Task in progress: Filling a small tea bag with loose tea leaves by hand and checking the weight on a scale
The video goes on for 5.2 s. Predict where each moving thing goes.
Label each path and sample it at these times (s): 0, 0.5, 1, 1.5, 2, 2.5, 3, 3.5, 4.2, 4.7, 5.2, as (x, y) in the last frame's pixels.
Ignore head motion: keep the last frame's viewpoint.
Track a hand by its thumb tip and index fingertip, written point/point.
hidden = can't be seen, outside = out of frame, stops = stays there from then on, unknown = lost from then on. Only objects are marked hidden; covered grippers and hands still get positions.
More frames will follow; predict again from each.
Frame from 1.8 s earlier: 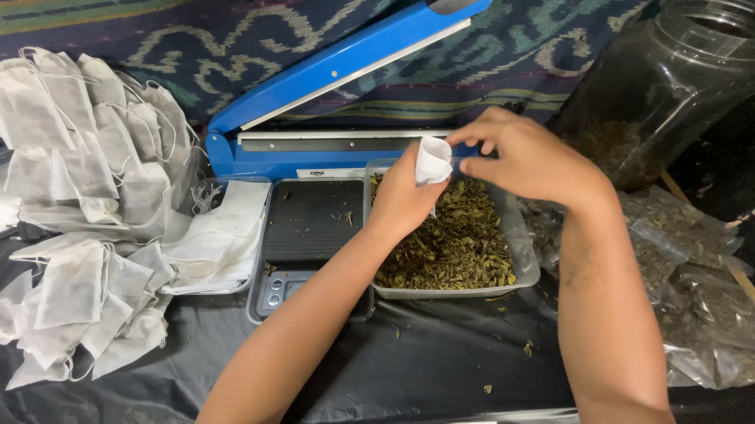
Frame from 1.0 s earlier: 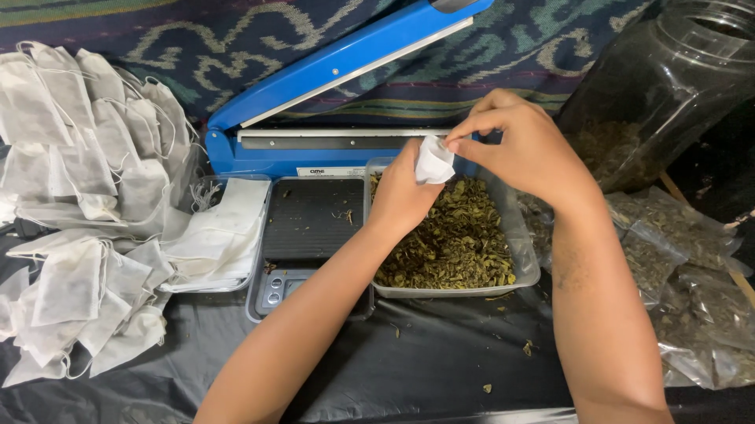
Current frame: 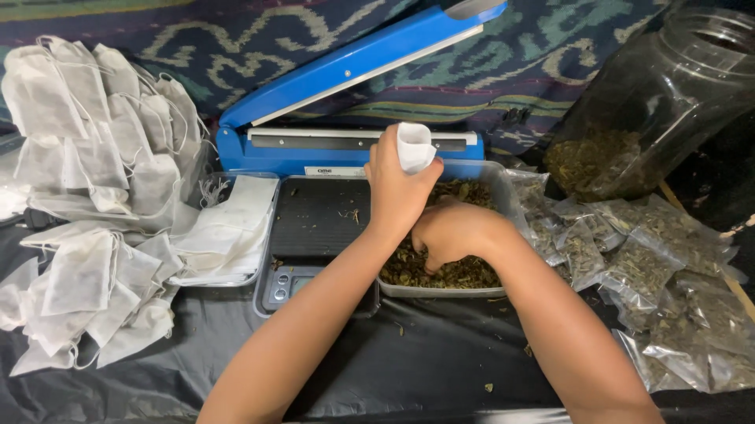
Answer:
white drawstring tea bag: (414, 150) (438, 167) (441, 170) (406, 146) (417, 152) (450, 182) (454, 189) (418, 156) (422, 159) (450, 183) (450, 179)
left hand: (438, 165)/(411, 132) (435, 183)/(435, 155) (439, 188)/(442, 161) (438, 151)/(403, 131) (435, 163)/(415, 139) (456, 202)/(452, 181) (456, 209)/(461, 186) (430, 174)/(416, 140) (432, 177)/(415, 142) (459, 202)/(453, 171) (456, 200)/(453, 170)
right hand: (428, 271)/(426, 250) (462, 175)/(462, 161) (464, 160)/(451, 130) (419, 278)/(418, 243) (427, 259)/(433, 249) (477, 190)/(472, 189) (465, 181)/(457, 180) (446, 244)/(452, 225) (445, 221)/(447, 212) (463, 174)/(459, 162) (462, 157)/(450, 141)

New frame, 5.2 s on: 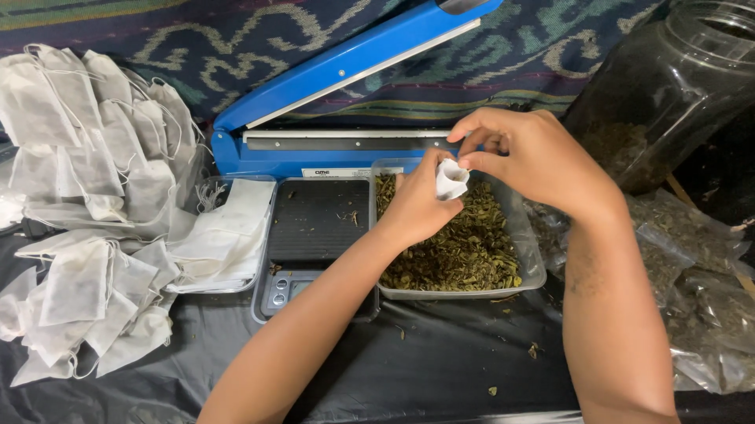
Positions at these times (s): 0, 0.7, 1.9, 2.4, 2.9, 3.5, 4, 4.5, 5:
white drawstring tea bag: (451, 180) (437, 174) (424, 162) (450, 186) (448, 178) (444, 177) stops
left hand: (458, 202)/(453, 171) (458, 194)/(455, 161) (436, 179)/(431, 143) (455, 207)/(455, 174) (457, 199)/(459, 168) (455, 197)/(455, 164) stops
right hand: (462, 160)/(449, 142) (462, 145)/(457, 139) (465, 187)/(457, 182) (463, 177)/(454, 165) (476, 167)/(473, 161) (460, 180)/(465, 172) (454, 187)/(461, 182) (452, 183)/(465, 184) (460, 178)/(464, 180)

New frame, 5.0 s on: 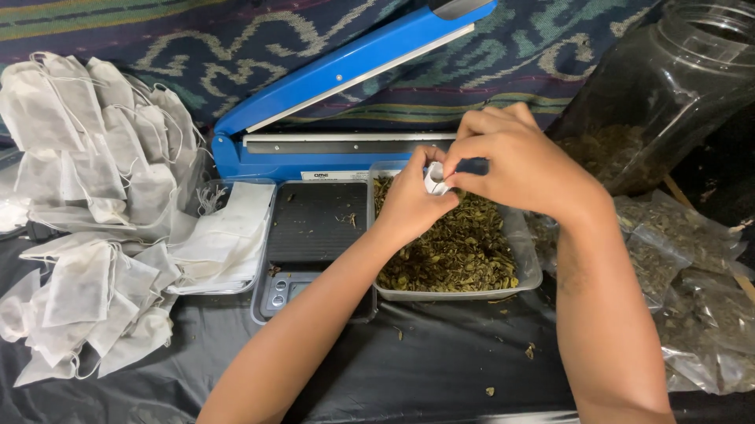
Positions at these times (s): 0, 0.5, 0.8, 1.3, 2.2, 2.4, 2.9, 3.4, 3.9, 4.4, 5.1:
white drawstring tea bag: (435, 180) (438, 179) (435, 175) (444, 153) (454, 164) (453, 163) (449, 185) (443, 171) (449, 195) (455, 179) (430, 156)
left hand: (450, 197)/(446, 166) (453, 196)/(445, 166) (455, 191)/(441, 162) (437, 155)/(438, 150) (433, 155)/(435, 149) (429, 155)/(431, 154) (443, 160)/(447, 166) (449, 169)/(448, 145) (466, 181)/(446, 183) (456, 167)/(427, 178) (426, 160)/(420, 158)
right hand: (454, 180)/(458, 182) (455, 171)/(454, 166) (444, 193)/(437, 176) (465, 154)/(456, 148) (470, 180)/(478, 172) (470, 172)/(486, 172) (457, 163)/(463, 171) (459, 147)/(463, 158) (459, 160)/(457, 166) (472, 141)/(476, 150) (486, 133)/(484, 123)

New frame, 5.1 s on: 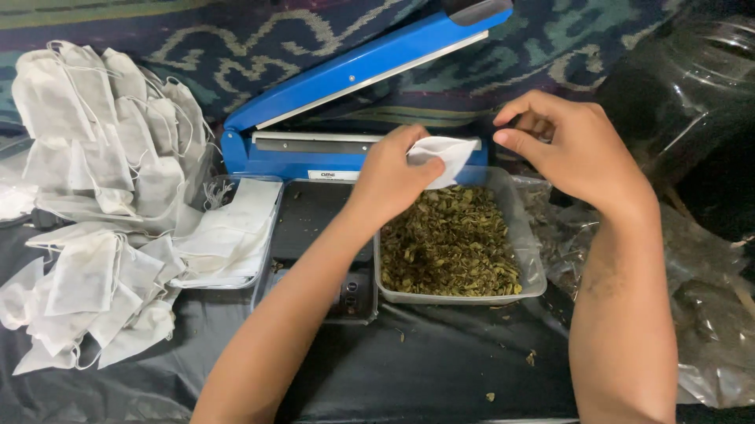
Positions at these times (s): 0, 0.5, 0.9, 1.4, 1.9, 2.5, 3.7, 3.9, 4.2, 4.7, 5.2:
white drawstring tea bag: (442, 159) (338, 188) (329, 227) (329, 227) (329, 227) (329, 227) (331, 232) (331, 232) (329, 232) (328, 231) (334, 181)
left hand: (438, 163)/(432, 160) (312, 200)/(310, 199) (329, 209)/(304, 204) (325, 204)/(314, 211) (328, 198)/(319, 208) (332, 201)/(332, 199) (335, 217)/(346, 222) (330, 213)/(343, 221) (328, 213)/(341, 222) (324, 210)/(333, 220) (319, 166)/(311, 169)
right hand: (500, 138)/(498, 128) (490, 151)/(492, 155) (492, 149)/(496, 154) (504, 145)/(510, 156) (504, 146)/(509, 154) (562, 213)/(566, 256) (571, 174)/(583, 167) (565, 176)/(588, 174) (576, 173)/(602, 176) (591, 171)/(615, 177) (432, 165)/(414, 121)

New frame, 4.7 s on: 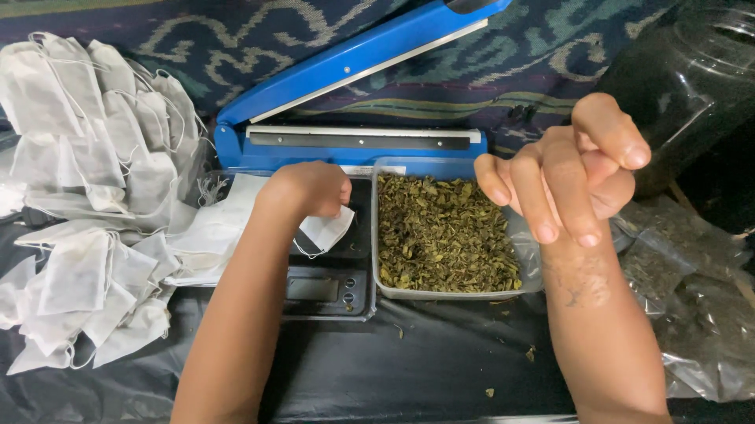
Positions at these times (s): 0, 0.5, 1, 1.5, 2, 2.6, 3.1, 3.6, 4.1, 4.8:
white drawstring tea bag: (327, 226) (332, 175) (394, 162) (395, 185) (359, 192) (83, 149) (7, 163) stops
white drawstring tea bag: hidden hidden hidden hidden hidden hidden (217, 218) (217, 218) (232, 222) (333, 122)
left hand: (322, 205)/(331, 215) (316, 160)/(308, 163) (373, 141)/(360, 144) (417, 145)/(434, 142) (404, 150)/(417, 156) (76, 130)/(84, 111) outside/(24, 122) outside (256, 217)/(233, 211) (314, 110)/(300, 39)
right hand: (601, 163)/(628, 168) (432, 158)/(414, 112) (429, 146)/(437, 164) (432, 141)/(447, 172) (457, 142)/(468, 171) (456, 129)/(458, 111) (460, 124)/(466, 91) (455, 127)/(459, 91) (454, 133)/(457, 96) (428, 171)/(419, 163)

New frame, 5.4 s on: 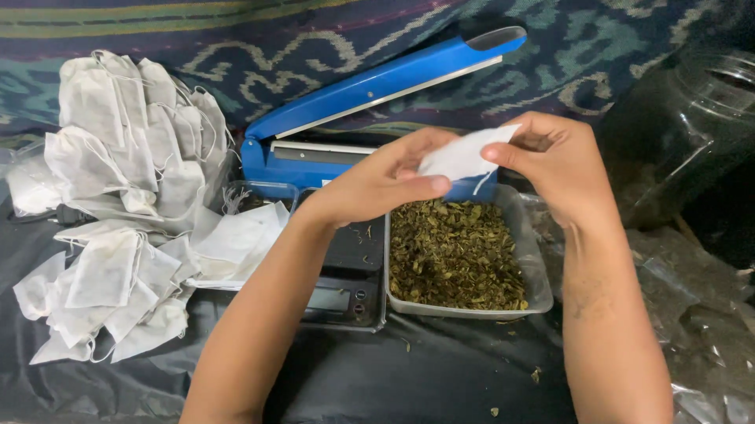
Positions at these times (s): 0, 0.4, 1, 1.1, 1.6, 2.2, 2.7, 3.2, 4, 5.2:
white drawstring tea bag: (467, 155) (447, 181) (453, 205) (466, 216) (440, 200) (456, 215) (448, 231) (464, 217) (459, 210) (452, 239)
left hand: (454, 184)/(467, 150) (458, 163)/(472, 141) (468, 161)/(475, 143) (470, 162)/(478, 145) (461, 150)/(473, 148) (459, 159)/(470, 165) (465, 172)/(473, 177) (450, 151)/(454, 164) (446, 157)/(462, 167) (473, 223)/(468, 178)
right hand: (478, 151)/(491, 145) (463, 175)/(483, 146) (468, 170)/(478, 156) (469, 168)/(479, 156) (451, 168)/(460, 146) (456, 170)/(478, 168) (459, 189)/(482, 181) (452, 168)/(467, 172) (455, 183)/(464, 130) (453, 222)/(447, 119)

